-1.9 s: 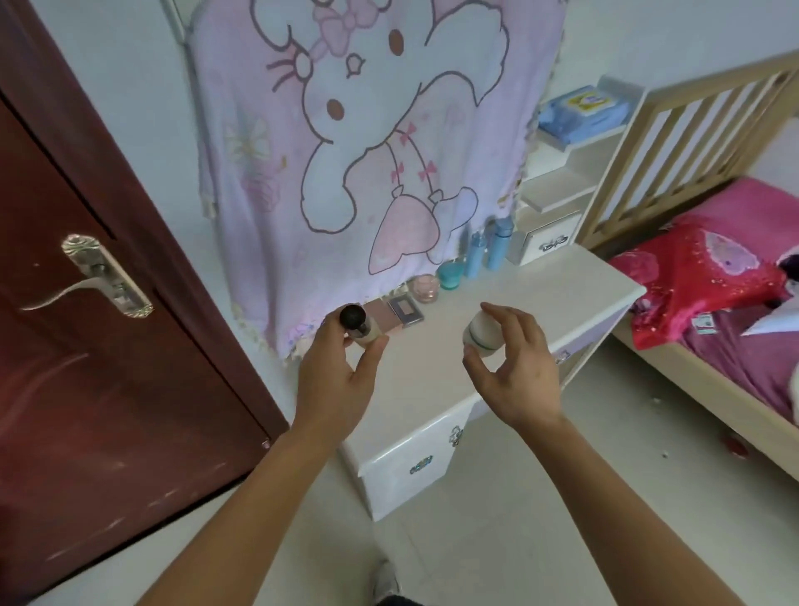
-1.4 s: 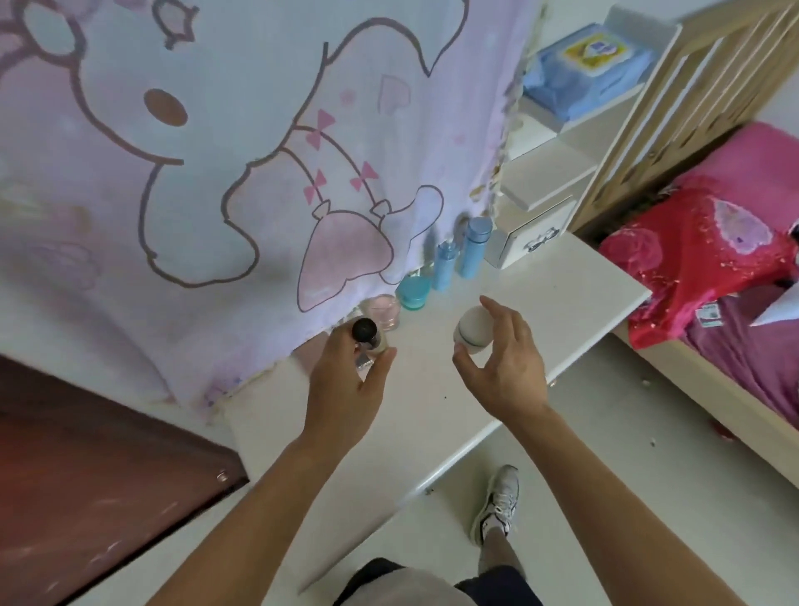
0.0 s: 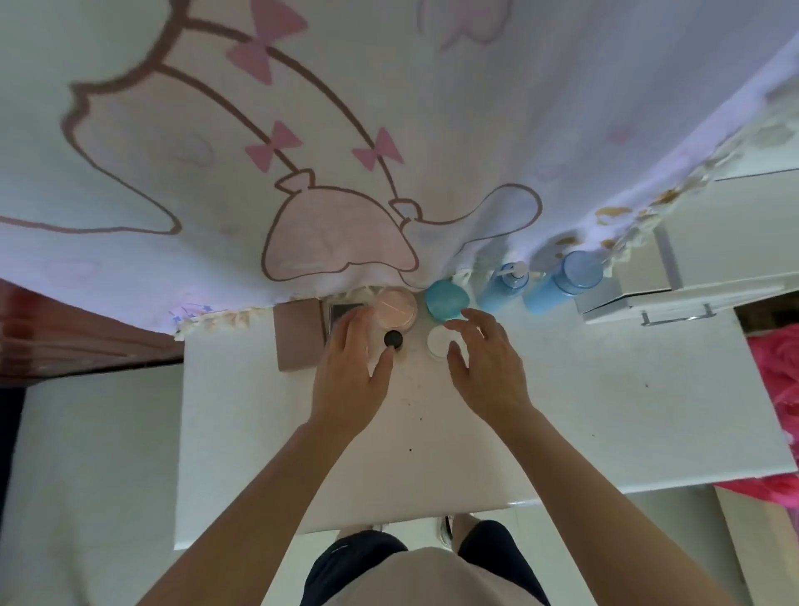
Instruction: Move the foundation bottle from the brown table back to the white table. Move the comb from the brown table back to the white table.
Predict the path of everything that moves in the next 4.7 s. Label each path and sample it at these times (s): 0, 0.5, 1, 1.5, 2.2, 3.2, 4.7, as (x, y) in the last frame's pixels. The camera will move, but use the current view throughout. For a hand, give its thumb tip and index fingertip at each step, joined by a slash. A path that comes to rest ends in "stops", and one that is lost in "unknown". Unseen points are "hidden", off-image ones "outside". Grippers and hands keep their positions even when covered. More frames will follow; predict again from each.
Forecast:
left hand: (391, 345)/(372, 309) outside unknown
right hand: (453, 345)/(450, 322) (261, 223)/(235, 180) unknown

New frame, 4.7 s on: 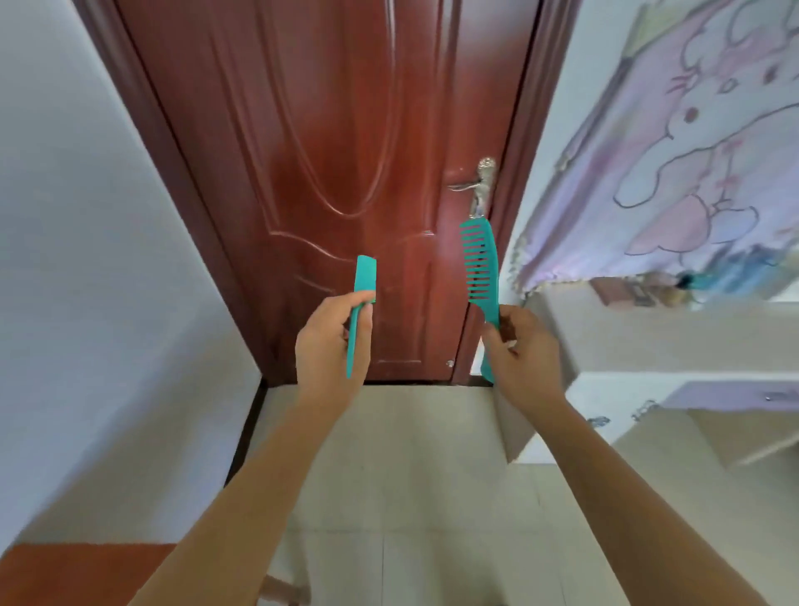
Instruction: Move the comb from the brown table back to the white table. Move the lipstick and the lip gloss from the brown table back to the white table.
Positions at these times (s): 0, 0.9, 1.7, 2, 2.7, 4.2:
teal tail comb: (360, 306) outside outside outside (750, 315) hidden
teal wide-tooth comb: (483, 287) outside outside outside (784, 313) hidden
left hand: (364, 307)/(370, 297) outside outside outside (760, 320)/(750, 318) outside
right hand: (488, 323)/(486, 315) outside outside outside (798, 318)/(788, 319) outside

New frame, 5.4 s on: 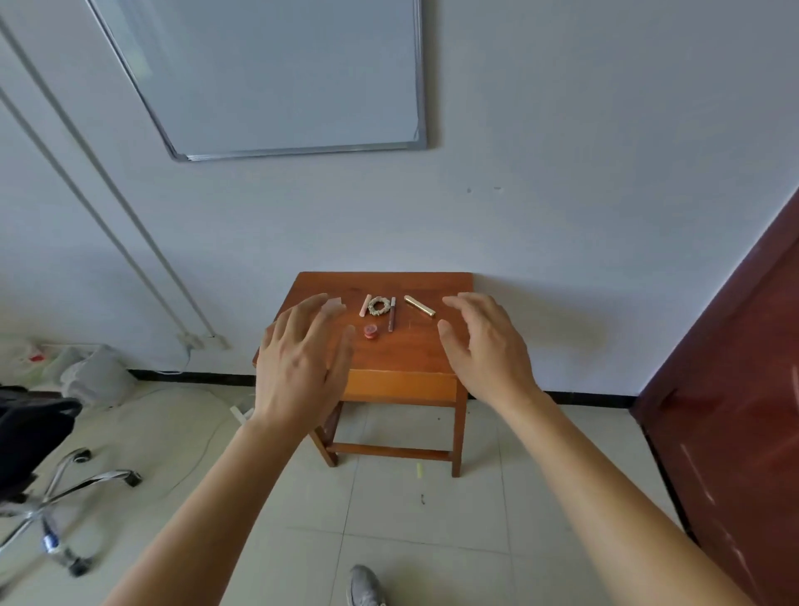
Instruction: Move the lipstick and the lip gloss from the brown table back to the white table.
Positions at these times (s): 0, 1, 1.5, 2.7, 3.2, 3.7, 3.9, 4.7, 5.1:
pale pink lipstick tube: (365, 305) (365, 305) (365, 305) (348, 161) (452, 237) outside hidden hidden hidden
dark red lip gloss with silver cap: (391, 314) (391, 314) (391, 314) (417, 178) (511, 313) hidden hidden hidden hidden
left hand: (344, 332)/(338, 312) (357, 292)/(357, 276) (370, 308)/(364, 285) (351, 172)/(351, 147) (450, 255)/(466, 225) outside unknown
right hand: (445, 322)/(447, 301) (395, 278)/(397, 268) (384, 311)/(400, 293) (408, 187)/(419, 166) (489, 333)/(520, 310) unknown

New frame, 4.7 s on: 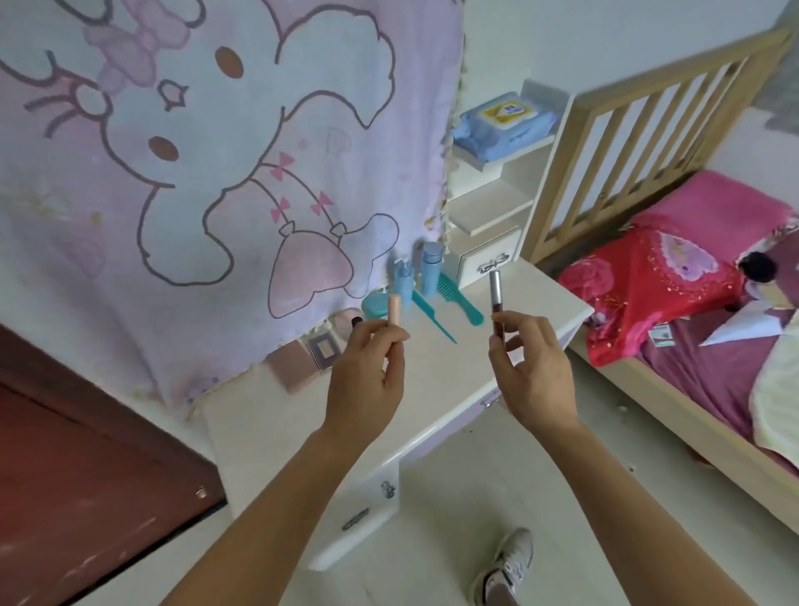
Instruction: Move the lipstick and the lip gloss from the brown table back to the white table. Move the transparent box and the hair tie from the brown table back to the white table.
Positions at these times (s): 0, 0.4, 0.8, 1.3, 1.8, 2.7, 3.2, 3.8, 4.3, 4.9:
pale pink lipstick tube: (393, 315) (416, 272) (421, 318) (415, 324) stops
dark red lip gloss with silver cap: (497, 305) (468, 256) (453, 291) (445, 310) stops
left hand: (394, 346)/(403, 337) (425, 284)/(427, 275) (433, 316)/(419, 304) (422, 326)/(413, 327) (409, 298)/(397, 293) unknown
right hand: (497, 337)/(497, 318) (478, 271)/(472, 266) (463, 298)/(457, 294) (449, 319)/(446, 316) (451, 283)/(444, 277) outside unknown

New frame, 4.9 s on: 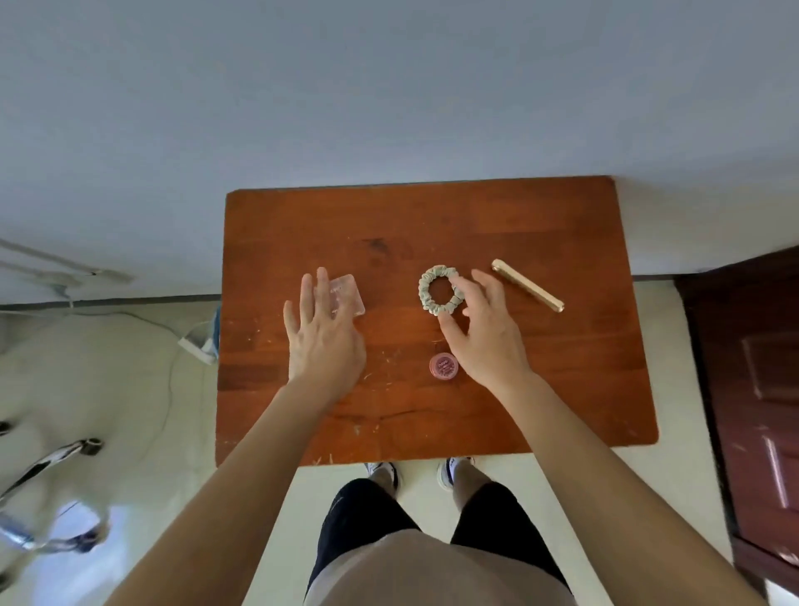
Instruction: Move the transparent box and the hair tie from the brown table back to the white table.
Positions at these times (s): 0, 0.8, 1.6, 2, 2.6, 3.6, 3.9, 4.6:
transparent square box: (346, 297) (452, 165) hidden hidden hidden outside outside outside
cream scrunchie hair tie: (441, 290) (663, 148) hidden hidden hidden hidden outside outside
left hand: (352, 323)/(348, 276) (480, 191)/(446, 135) unknown
right hand: (444, 309)/(454, 275) (689, 164)/(667, 159) unknown

